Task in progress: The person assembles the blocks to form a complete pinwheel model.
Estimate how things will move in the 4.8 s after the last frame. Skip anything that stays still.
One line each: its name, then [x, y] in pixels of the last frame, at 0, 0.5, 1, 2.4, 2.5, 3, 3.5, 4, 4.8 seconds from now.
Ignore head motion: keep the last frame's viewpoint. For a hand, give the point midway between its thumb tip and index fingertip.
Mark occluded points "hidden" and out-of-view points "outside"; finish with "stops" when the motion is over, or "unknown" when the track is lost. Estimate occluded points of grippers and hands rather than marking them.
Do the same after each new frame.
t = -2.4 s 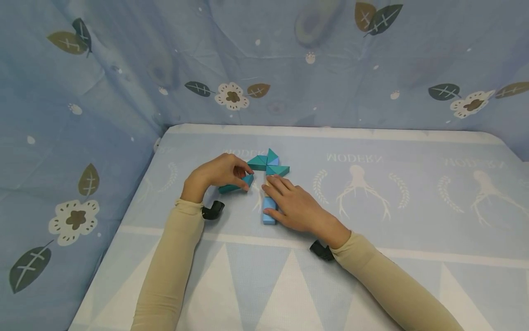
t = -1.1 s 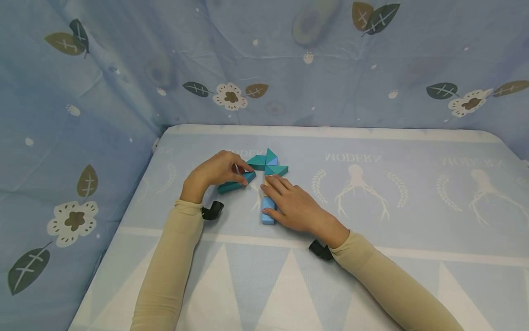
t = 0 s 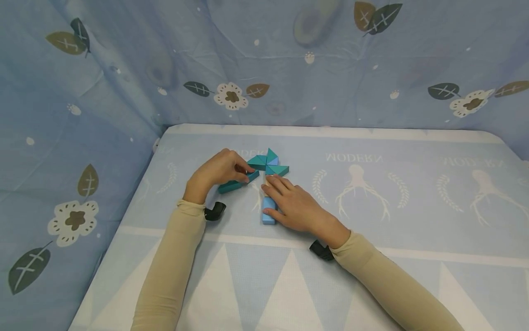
left hand: [249, 177] [252, 176] [253, 174] [256, 172] [256, 172] [256, 170] [250, 161] [229, 170] [228, 184]

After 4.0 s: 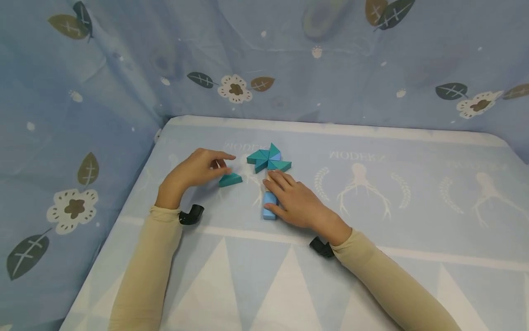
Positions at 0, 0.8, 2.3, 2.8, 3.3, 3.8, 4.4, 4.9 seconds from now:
teal triangular block: [231, 179] [236, 180] [250, 178] [251, 178] [256, 178] [259, 177] stops
left hand: [231, 164] [231, 178] [244, 178] [242, 180] [251, 182] [255, 181] [257, 179] [258, 177]

